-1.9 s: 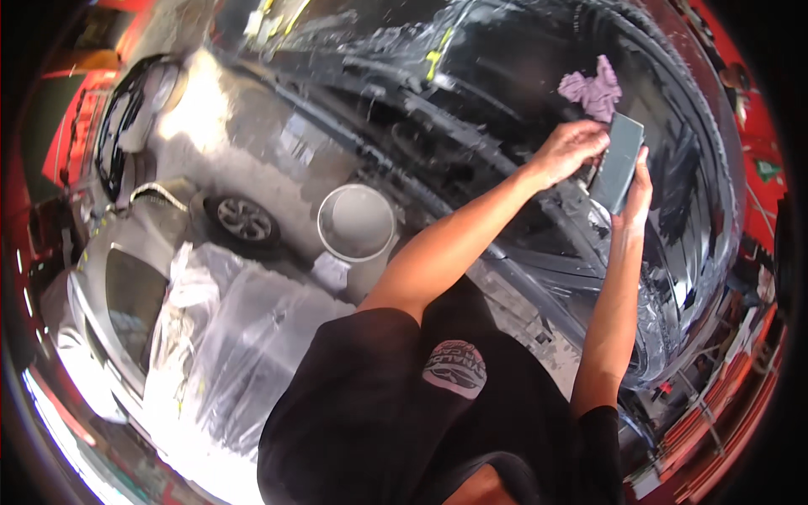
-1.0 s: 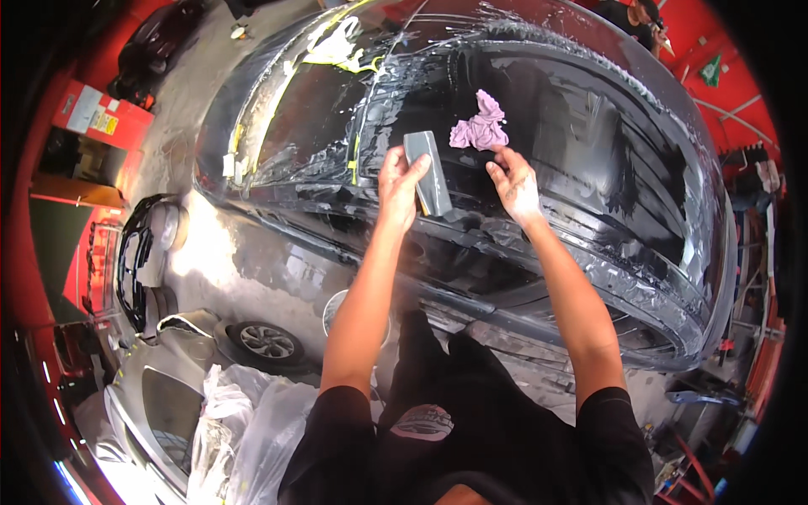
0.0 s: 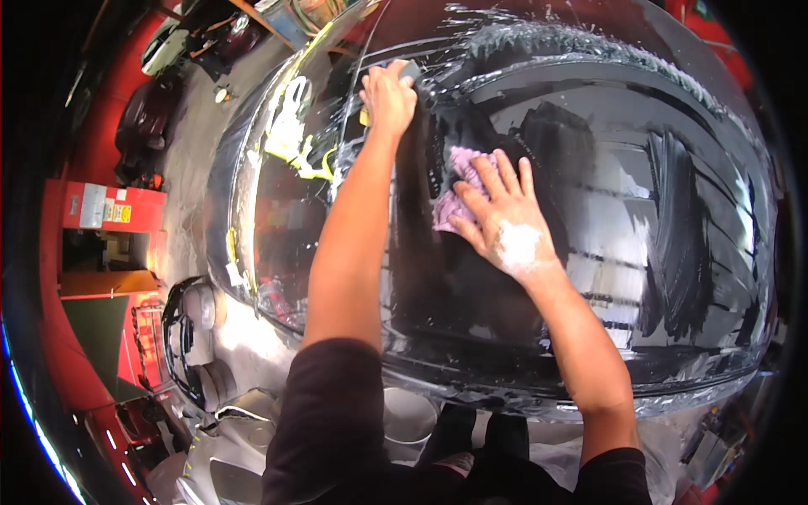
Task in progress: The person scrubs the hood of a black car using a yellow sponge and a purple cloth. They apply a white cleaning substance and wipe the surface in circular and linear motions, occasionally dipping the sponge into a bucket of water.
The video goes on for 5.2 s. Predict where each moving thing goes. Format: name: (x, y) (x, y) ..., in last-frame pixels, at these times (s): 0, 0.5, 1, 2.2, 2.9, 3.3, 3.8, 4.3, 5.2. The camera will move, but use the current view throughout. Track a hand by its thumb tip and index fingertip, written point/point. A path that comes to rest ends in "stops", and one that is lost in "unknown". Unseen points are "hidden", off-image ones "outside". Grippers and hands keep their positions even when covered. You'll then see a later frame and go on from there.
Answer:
gray and yellow sanding sponge block: (401, 78) (408, 175) (406, 217) (355, 235) (363, 90) (374, 194) (371, 179) (390, 120) (391, 48)
purple cloth: (463, 187) (481, 178) (479, 178) (471, 177) (467, 178) (474, 174) (482, 173) (484, 170) (465, 173)
left hand: (406, 84)/(404, 69) (412, 192)/(410, 171) (419, 235)/(407, 212) (367, 244)/(355, 227) (370, 93)/(363, 85) (383, 189)/(373, 173) (383, 186)/(375, 173) (398, 127)/(393, 118) (399, 54)/(390, 51)
right hand: (457, 220)/(463, 185) (466, 218)/(468, 185) (478, 214)/(476, 181) (479, 211)/(478, 178) (474, 220)/(471, 183) (472, 222)/(474, 184) (476, 219)/(477, 184) (484, 219)/(484, 183) (451, 228)/(460, 189)

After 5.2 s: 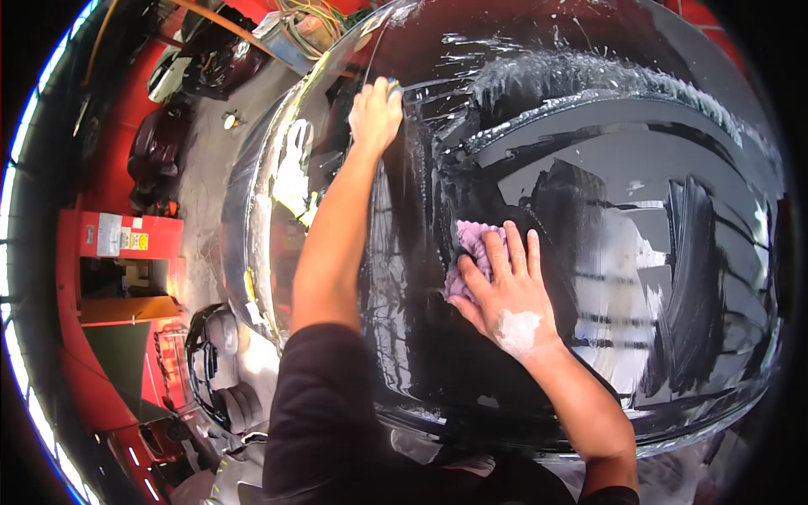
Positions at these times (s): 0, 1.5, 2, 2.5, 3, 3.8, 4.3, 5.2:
gray and yellow sanding sponge block: (390, 90) (419, 256) (437, 257) (457, 194) (476, 134) (466, 219) (439, 312) (506, 155)
purple cloth: (472, 255) (480, 248) (487, 244) (498, 243) (503, 238) (513, 241) (515, 235) (532, 233)
left hand: (399, 97)/(389, 92) (429, 270)/(419, 248) (446, 269)/(436, 247) (464, 208)/(456, 187) (486, 148)/(476, 136) (473, 235)/(467, 213) (450, 308)/(442, 283) (513, 168)/(503, 155)
right hand: (460, 301)/(469, 261) (470, 285)/(477, 256) (476, 286)/(482, 257) (489, 281)/(496, 254) (492, 271)/(500, 242) (522, 254)/(522, 236) (520, 245)/(521, 234) (546, 231)/(536, 228)

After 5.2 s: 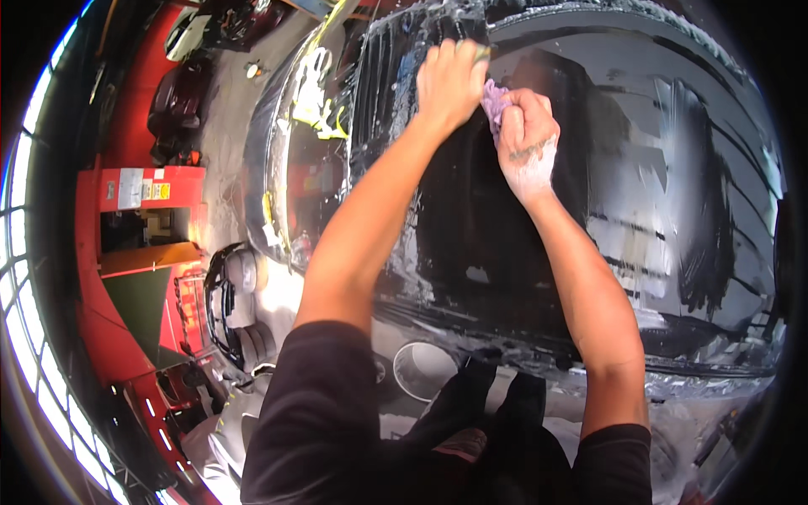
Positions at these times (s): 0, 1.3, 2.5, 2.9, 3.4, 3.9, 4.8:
gray and yellow sanding sponge block: (476, 54) (460, 160) (461, 165) (472, 52) (440, 19) (413, 6) (437, 62)
purple cloth: (497, 107) (573, 124) (567, 121) (572, 119) (565, 118) stops
left hand: (484, 64)/(474, 55) (467, 176)/(458, 150) (471, 161)/(464, 134) (477, 62)/(469, 52) (447, 26)/(435, 21) (421, 11)/(407, 8) (447, 73)/(438, 61)
right hand: (510, 103)/(501, 103) (565, 139)/(570, 115) (559, 139)/(567, 118) (568, 138)/(574, 115) (560, 135)/(566, 114) (549, 139)/(556, 116) (555, 139)/(562, 121)

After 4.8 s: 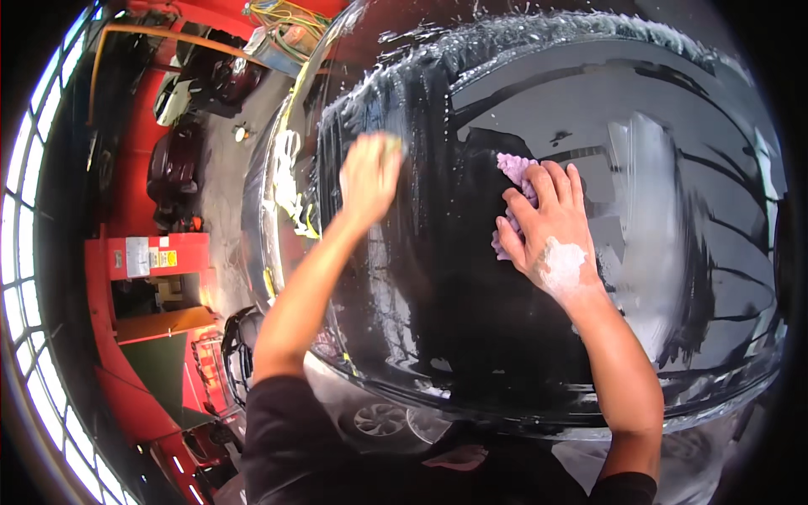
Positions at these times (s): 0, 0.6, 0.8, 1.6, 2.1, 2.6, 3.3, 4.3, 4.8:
gray and yellow sanding sponge block: (390, 145) (390, 103) (413, 92) (406, 274) (398, 266) (377, 181) (359, 318) (343, 256) (335, 200)
purple cloth: (513, 201) (506, 199) (518, 196) (515, 197) (520, 194) (525, 195) (528, 199) (540, 194) (534, 196)
left hand: (401, 156)/(391, 143) (400, 110)/(386, 104) (422, 99)/(410, 94) (411, 288)/(403, 265) (404, 278)/(390, 253) (384, 191)/(374, 181) (368, 325)/(354, 307) (350, 263)/(340, 253) (338, 203)/(334, 199)
right hand: (508, 221)/(516, 198) (499, 218)/(507, 196) (513, 216)/(519, 193) (508, 217)/(515, 193) (516, 211)/(523, 184) (520, 209)/(528, 183) (523, 203)/(531, 178) (530, 197)/(540, 173) (531, 202)/(539, 179)

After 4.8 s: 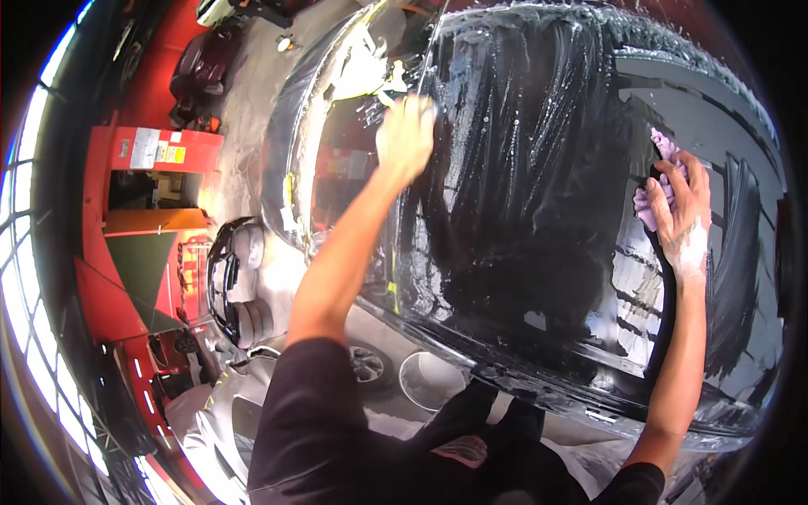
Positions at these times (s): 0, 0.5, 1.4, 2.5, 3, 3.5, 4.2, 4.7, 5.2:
gray and yellow sanding sponge block: (424, 109) (418, 80) (418, 52) (418, 39) (435, 98) (428, 140) (421, 28) (438, 81) (436, 158)
left hand: (429, 113)/(421, 108) (424, 82)/(413, 80) (421, 52)/(409, 50) (425, 45)/(412, 42) (436, 107)/(429, 93) (434, 148)/(430, 137) (427, 31)/(415, 30) (450, 88)/(445, 81) (443, 174)/(436, 158)
right hand: (655, 183)/(663, 166) (652, 185)/(658, 166) (650, 187)/(659, 169) (643, 197)/(655, 175) (652, 201)/(664, 181) (652, 195)/(663, 178) (648, 195)/(659, 175) stops

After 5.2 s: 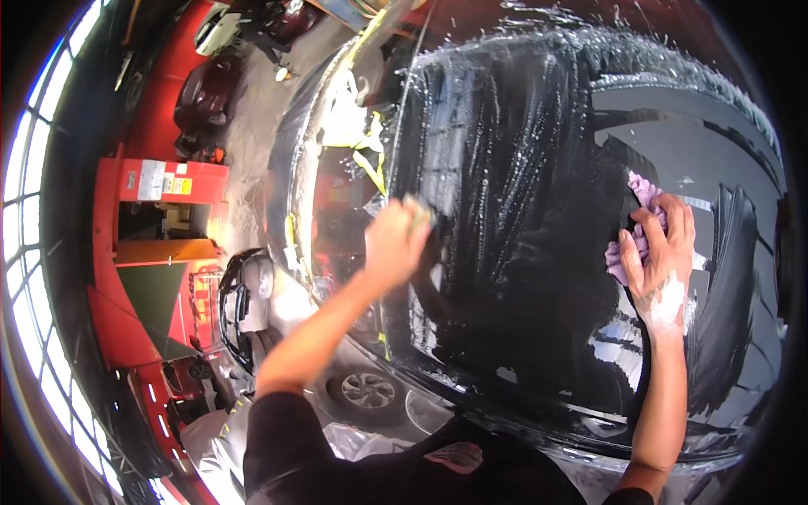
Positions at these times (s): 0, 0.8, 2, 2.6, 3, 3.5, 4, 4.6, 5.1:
gray and yellow sanding sponge block: (418, 212) (430, 64) (461, 78) (467, 90) (474, 64) (473, 152) (467, 243) (497, 204) (485, 258)
purple cloth: (636, 227) (624, 226) (626, 219) (625, 220) (620, 222) (623, 222) (622, 220) stops
left hand: (425, 228)/(418, 212) (437, 70)/(423, 67) (464, 83)/(451, 77) (474, 96)/(461, 89) (484, 71)/(472, 63) (481, 166)/(470, 150) (472, 257)/(465, 234) (500, 226)/(493, 197) (491, 271)/(484, 248)
right hand: (627, 239)/(641, 219) (618, 234)/(631, 213) (617, 232)/(631, 210) (619, 228)/(631, 208) (613, 236)/(626, 217) (617, 234)/(630, 215) (615, 233)/(628, 215) (613, 236)/(627, 220) (610, 230)/(624, 214)

